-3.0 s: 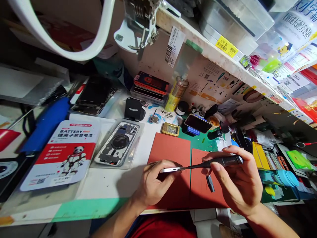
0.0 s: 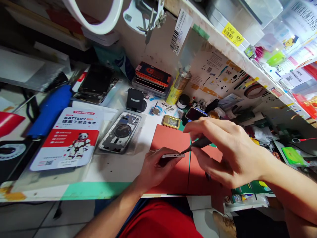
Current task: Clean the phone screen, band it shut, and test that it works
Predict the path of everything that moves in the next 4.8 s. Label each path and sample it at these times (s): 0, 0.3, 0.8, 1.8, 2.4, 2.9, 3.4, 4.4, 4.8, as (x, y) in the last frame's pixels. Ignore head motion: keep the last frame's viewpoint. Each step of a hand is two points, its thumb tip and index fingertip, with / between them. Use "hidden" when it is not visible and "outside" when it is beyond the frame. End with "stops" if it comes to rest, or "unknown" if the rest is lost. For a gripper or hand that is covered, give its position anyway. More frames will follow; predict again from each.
gray precision screwdriver: (199, 144) (201, 145) (197, 144) (199, 145) (206, 141) (205, 141) (196, 142) stops
right hand: (192, 149)/(186, 145) (192, 150)/(187, 146) (190, 151)/(186, 148) (190, 149)/(184, 144) (199, 145)/(199, 136) (197, 146)/(197, 137) (190, 150)/(184, 141) (185, 147)/(179, 139) (184, 148)/(179, 140)

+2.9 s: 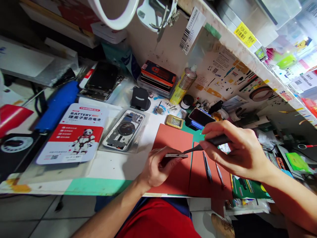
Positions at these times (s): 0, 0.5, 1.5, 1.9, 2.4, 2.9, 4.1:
gray precision screwdriver: (211, 143) (202, 144) (201, 144) (201, 145) (202, 145) (204, 146) (206, 147)
right hand: (203, 147)/(203, 139) (197, 151)/(191, 142) (192, 148)/(186, 139) (191, 149)/(186, 141) (192, 150)/(186, 143) (189, 151)/(187, 145) (190, 149)/(183, 143)

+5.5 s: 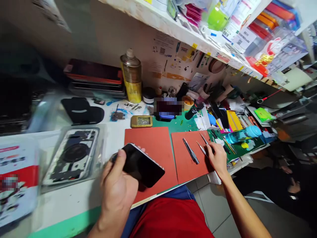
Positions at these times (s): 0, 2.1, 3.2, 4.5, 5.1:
white-edged smartphone with black screen: (140, 166) (139, 165) (139, 168) (155, 198) (160, 195)
left hand: (122, 147)/(125, 148) (148, 156)/(144, 154) (146, 153)/(146, 153) (170, 183)/(170, 171) (172, 182)/(174, 171)
right hand: (205, 146)/(205, 146) (184, 100)/(184, 97) (200, 89)/(201, 87) (163, 193)/(146, 150) (161, 182)/(155, 157)

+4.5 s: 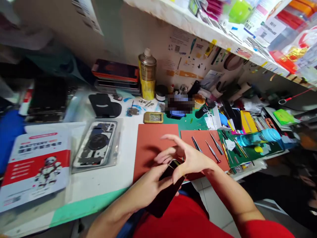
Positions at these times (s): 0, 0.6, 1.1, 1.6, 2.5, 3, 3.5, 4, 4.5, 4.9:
white-edged smartphone with black screen: (166, 190) (170, 189) (171, 172) (182, 172) (181, 174) (181, 171) (178, 167) (172, 180) stops
yellow rubber band: (173, 163) (176, 163) (176, 154) (182, 166) hidden hidden (179, 163) (179, 160) (176, 156) (176, 156)
left hand: (180, 179)/(180, 168) (182, 178)/(183, 168) (173, 160)/(173, 157) (172, 179)/(182, 173) (171, 177)/(174, 183) (173, 174)/(174, 180) (176, 170)/(179, 169) (179, 166)/(182, 160) (177, 161)/(178, 161) (177, 162)/(179, 162)
right hand: (174, 187)/(160, 144) (172, 176)/(167, 153) (204, 151)/(208, 140) (180, 183)/(176, 145) (183, 174)/(179, 173) (184, 173)/(177, 165) (180, 169)/(180, 156) (187, 163)/(182, 157) (190, 164)/(189, 151) (190, 163)/(187, 156)

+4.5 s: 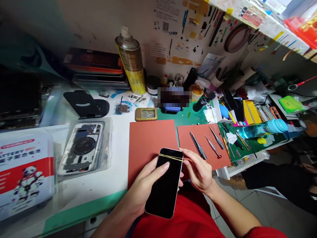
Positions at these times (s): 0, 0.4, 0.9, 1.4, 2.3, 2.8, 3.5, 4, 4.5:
white-edged smartphone with black screen: (164, 183) (166, 184) (157, 157) (168, 172) (151, 165) (157, 168) (143, 167) (168, 194) (156, 170)
yellow rubber band: (170, 157) (170, 157) (144, 146) (162, 193) (149, 181) (150, 185) (147, 183) (162, 206) (157, 188)
yellow rubber band: hidden hidden hidden hidden hidden (165, 156) (159, 146) (176, 178) (196, 153)
left hand: (170, 162)/(174, 160) (171, 163)/(174, 163) (149, 148)/(149, 139) (169, 177)/(172, 163) (157, 155)/(157, 152) (160, 168)/(159, 154) (146, 159)/(146, 150) (183, 177)/(185, 168) (161, 160)/(161, 153)
right hand: (186, 164)/(183, 152) (187, 163)/(182, 157) (174, 169)/(179, 154) (176, 167)/(168, 153) (202, 84)/(203, 82) (168, 165)/(153, 130) (190, 142)/(198, 119) (186, 214)/(161, 171) (194, 159)/(189, 137)

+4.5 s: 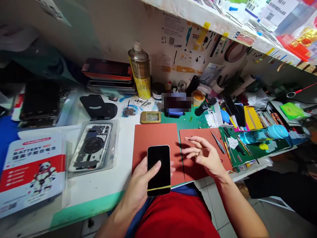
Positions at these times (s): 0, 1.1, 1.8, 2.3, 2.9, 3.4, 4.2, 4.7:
white-edged smartphone with black screen: (158, 171) (170, 184) (171, 177) (175, 162) (172, 174) (171, 180) (172, 178) (173, 178)
yellow rubber band: (159, 188) (163, 202) (167, 195) (167, 194) (167, 192) (169, 200) (171, 196) (172, 196)
yellow rubber band: (197, 155) (179, 163) (178, 158) (177, 161) (177, 159) (175, 158) stops
left hand: (164, 160)/(164, 155) (180, 176)/(180, 169) (181, 168)/(181, 162) (174, 173)/(174, 167) (181, 168)/(182, 160) (172, 160)/(180, 165) (166, 158)/(173, 150) (165, 157)/(175, 150)
right hand: (195, 160)/(191, 140) (184, 178)/(172, 141) (192, 165)/(187, 162) (182, 167)/(181, 133) (188, 158)/(185, 150) (189, 165)/(186, 156) (190, 159)/(185, 149) (182, 158)/(181, 151)

